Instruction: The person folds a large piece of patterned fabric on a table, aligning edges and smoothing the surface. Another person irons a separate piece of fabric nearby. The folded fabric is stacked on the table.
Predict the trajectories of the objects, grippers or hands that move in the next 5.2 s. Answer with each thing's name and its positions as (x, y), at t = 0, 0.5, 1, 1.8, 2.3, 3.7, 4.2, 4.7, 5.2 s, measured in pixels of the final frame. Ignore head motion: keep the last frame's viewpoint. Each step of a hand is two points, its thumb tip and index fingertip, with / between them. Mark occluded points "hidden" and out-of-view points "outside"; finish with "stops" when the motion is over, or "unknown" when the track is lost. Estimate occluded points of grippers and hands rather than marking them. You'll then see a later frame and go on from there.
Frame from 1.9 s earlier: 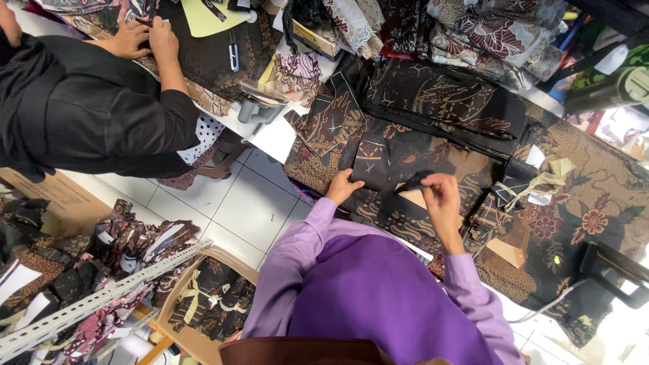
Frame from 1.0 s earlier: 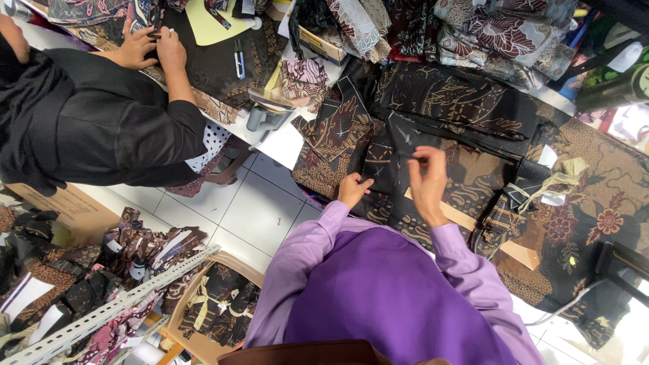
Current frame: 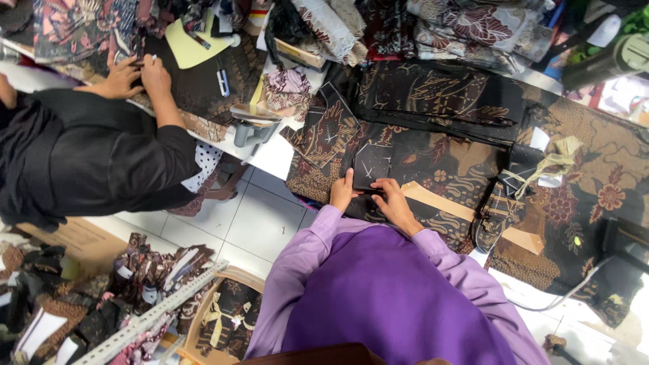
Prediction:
small dark fabric pieces with chalk X: (372, 165) (376, 168) (374, 170) (383, 172) (389, 172) (377, 174) (373, 175) (371, 172) (368, 170)
batik bundle tied with cream strip: (510, 191) (510, 191) (510, 191) (504, 210) (546, 210) (642, 158) (623, 151) stops
stack of long dark batik strips: (439, 96) (439, 96) (439, 96) (439, 96) (439, 96) (439, 96) (431, 108) (441, 98) (486, 79)
left hand: (350, 170)/(359, 184) (370, 180)/(354, 172) (367, 181)/(359, 165) (379, 178)/(366, 161) (388, 178)/(371, 159) (374, 177)/(354, 162) (366, 179)/(348, 164) (365, 177)/(348, 163) (362, 173)/(346, 158)
right hand: (374, 197)/(373, 185) (387, 207)/(387, 194) (434, 220)/(438, 211) (506, 211)/(535, 217) (551, 217)/(569, 215) (622, 139)/(642, 126) (512, 125)/(527, 120) (516, 93)/(511, 91) (554, 68)/(550, 62)

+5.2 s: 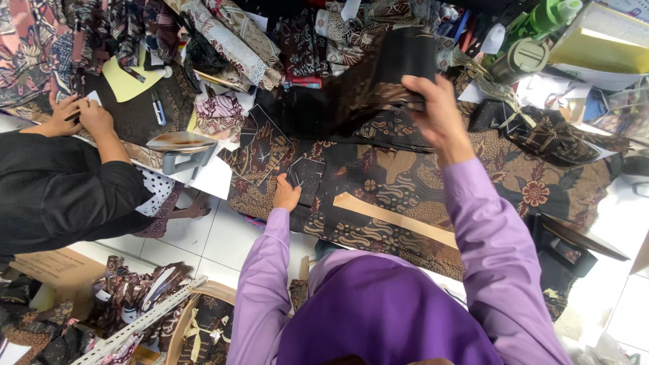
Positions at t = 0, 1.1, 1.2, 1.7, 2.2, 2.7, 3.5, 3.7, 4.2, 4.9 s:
small dark fabric pieces with chalk X: (306, 179) (308, 177) (308, 177) (308, 177) (308, 177) (308, 177) (308, 177) (306, 177) (307, 174) (270, 154)
stack of angular batik cut pieces: (261, 147) (261, 147) (261, 147) (261, 147) (261, 147) (261, 147) (261, 147) (261, 147) (261, 147) (258, 132)
stack of long dark batik strips: (380, 86) (406, 198) (405, 199) (411, 202) (415, 202) (432, 203) (443, 202) (432, 207) (421, 209) (421, 209)
left hand: (300, 184)/(283, 171) (345, 177)/(357, 181) (350, 179)/(362, 181) (353, 189)/(358, 188) (362, 186)/(362, 182) (380, 203)/(383, 201) (346, 194)/(344, 182) (307, 189)/(279, 182) (298, 180)/(288, 173) (265, 160)/(239, 175)
right hand: (408, 77)/(409, 71) (478, 217)/(478, 213) (475, 214)/(476, 216) (408, 218)/(418, 197) (409, 214)/(413, 198) (445, 197)/(442, 194) (451, 209)/(451, 207) (408, 218)/(408, 207) (404, 218)/(403, 200) (406, 220)/(402, 200)

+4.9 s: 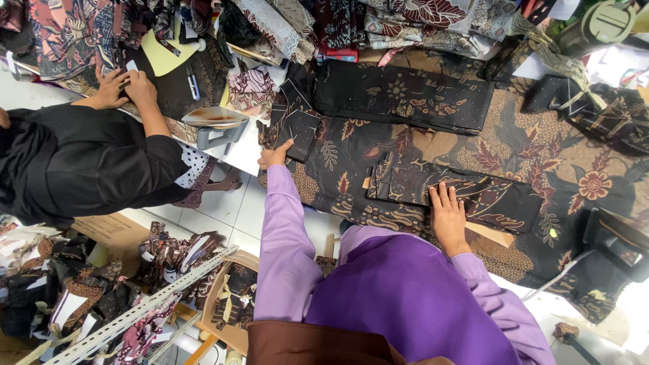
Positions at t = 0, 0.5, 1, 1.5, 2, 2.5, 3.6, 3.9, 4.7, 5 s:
small dark fabric pieces with chalk X: (298, 134) (304, 126) (498, 142) (548, 124) stops
stack of angular batik cut pieces: (287, 112) (290, 110) (512, 107) (560, 95) stops
stack of long dark batik strips: (453, 193) (453, 193) (453, 193) (453, 193) (450, 199) (455, 198) (445, 196) (453, 196) (435, 206) (431, 200)
left hand: (293, 140)/(268, 154) (303, 139)/(281, 130) (514, 126)/(510, 90) (442, 164)/(444, 146) (409, 192)/(414, 164) (454, 206)/(471, 175) (454, 212)/(464, 208) (454, 212)/(476, 184) (469, 239)/(476, 235) (448, 196)/(462, 195)
right hand: (436, 208)/(433, 187) (440, 210)/(435, 190) (441, 216)/(438, 193) (427, 221)/(441, 198) (519, 224)/(529, 196) (519, 215)/(518, 209) (518, 222)/(515, 211) (517, 229)/(512, 221) (512, 236)/(507, 220) (486, 227)/(497, 209)

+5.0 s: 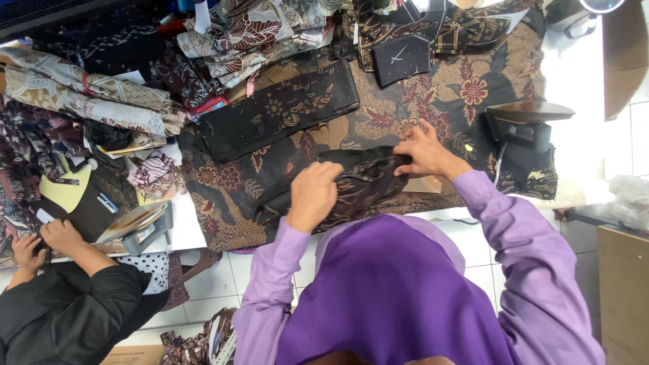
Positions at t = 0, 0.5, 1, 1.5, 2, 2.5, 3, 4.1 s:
stack of long dark batik strips: (350, 180) (327, 173) (334, 163) (354, 163) (362, 160) (349, 170) (334, 176) (350, 164)
long tan cardboard template: (421, 185) (421, 185) (421, 185) (421, 185) (421, 185) (421, 185) (421, 185) (359, 212)
left hand: (331, 183)/(340, 175) (290, 200)/(296, 191) (264, 193)/(268, 186) (295, 219)/(285, 196) (278, 209)/(272, 198) (236, 216)/(244, 216) (234, 221)/(240, 215) (342, 213)/(333, 188)
right hand: (397, 177)/(397, 156) (380, 181)/(374, 170) (397, 154)/(388, 145) (456, 156)/(452, 142) (452, 125)/(456, 122) (438, 39)/(439, 26) (362, 172)/(357, 157) (393, 219)/(387, 218)

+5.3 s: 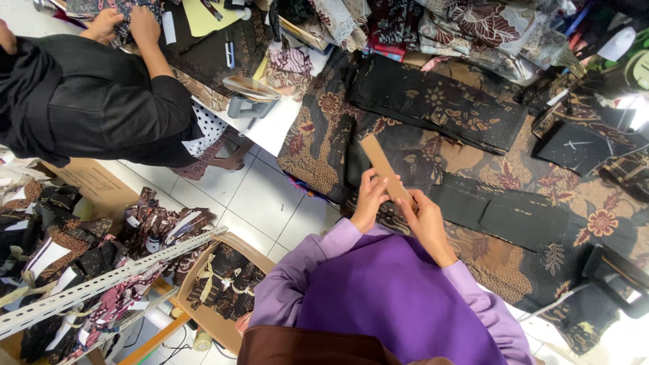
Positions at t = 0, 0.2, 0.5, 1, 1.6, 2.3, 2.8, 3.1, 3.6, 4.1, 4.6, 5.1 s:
stack of long dark batik strips: (461, 201) (461, 201) (461, 201) (461, 201) (461, 201) (461, 201) (461, 201) (461, 201) (464, 197) (466, 193) (486, 193) (487, 198)
single long dark batik strip: (401, 170) (401, 170) (401, 170) (401, 170) (401, 170) (401, 170) (401, 170) (401, 170) (401, 170) (401, 170) (416, 173) (460, 190)
long tan cardboard template: (384, 170) (377, 154) (353, 103) (316, 35) (311, 27) (299, 24) stops
left hand: (386, 179)/(387, 170) (394, 170)/(388, 158) (356, 102)/(363, 103) (319, 27)/(328, 34) (307, 14)/(317, 16) (290, 8)/(300, 12) (319, 55)/(321, 69) (345, 162)/(328, 160) (368, 165)/(364, 170) (358, 164)/(354, 159) (364, 168)/(363, 163) (360, 170)/(357, 166)
right hand: (400, 199)/(404, 192) (396, 184)/(398, 172) (400, 174)/(404, 157) (400, 178)/(402, 164) (398, 176)/(399, 164) (399, 175)/(400, 165) (408, 180)/(410, 169) (434, 195)/(443, 188) (437, 204)/(447, 194) (471, 210)/(490, 200) (430, 175)/(436, 166) (527, 215)/(531, 214)

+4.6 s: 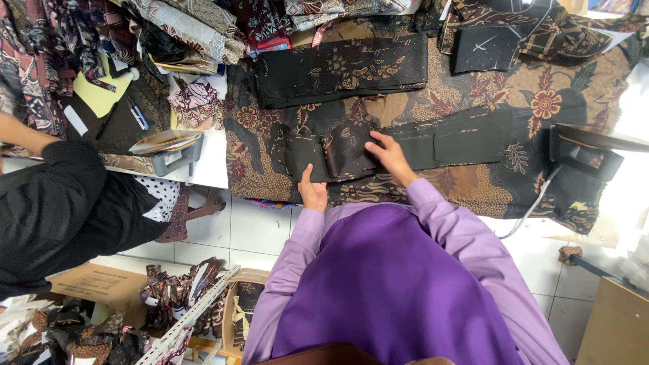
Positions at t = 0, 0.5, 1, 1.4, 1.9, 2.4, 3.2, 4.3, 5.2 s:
stack of long dark batik strips: (401, 147) (400, 153) (449, 146) (449, 146) (449, 146) (449, 146) (449, 146) (449, 146) (418, 147)
single long dark batik strip: (353, 150) (400, 144) (411, 141) (406, 148) (381, 145) (429, 180) (394, 148) (419, 144) (399, 147)
left hand: (310, 167)/(309, 163) (310, 170)/(307, 166) (319, 167)/(294, 166) (383, 168)/(376, 152) (351, 167)/(353, 179) (416, 228)/(430, 222) (326, 154)/(330, 142) (298, 165)/(299, 161) (344, 169)/(341, 132)
right hand: (368, 144)/(371, 131) (473, 134)/(478, 130) (475, 134)/(491, 123) (375, 177)/(369, 164) (385, 164)/(403, 145) (451, 151)/(453, 150) (481, 155)/(507, 157) (513, 137)/(518, 132) (461, 141)/(449, 107)

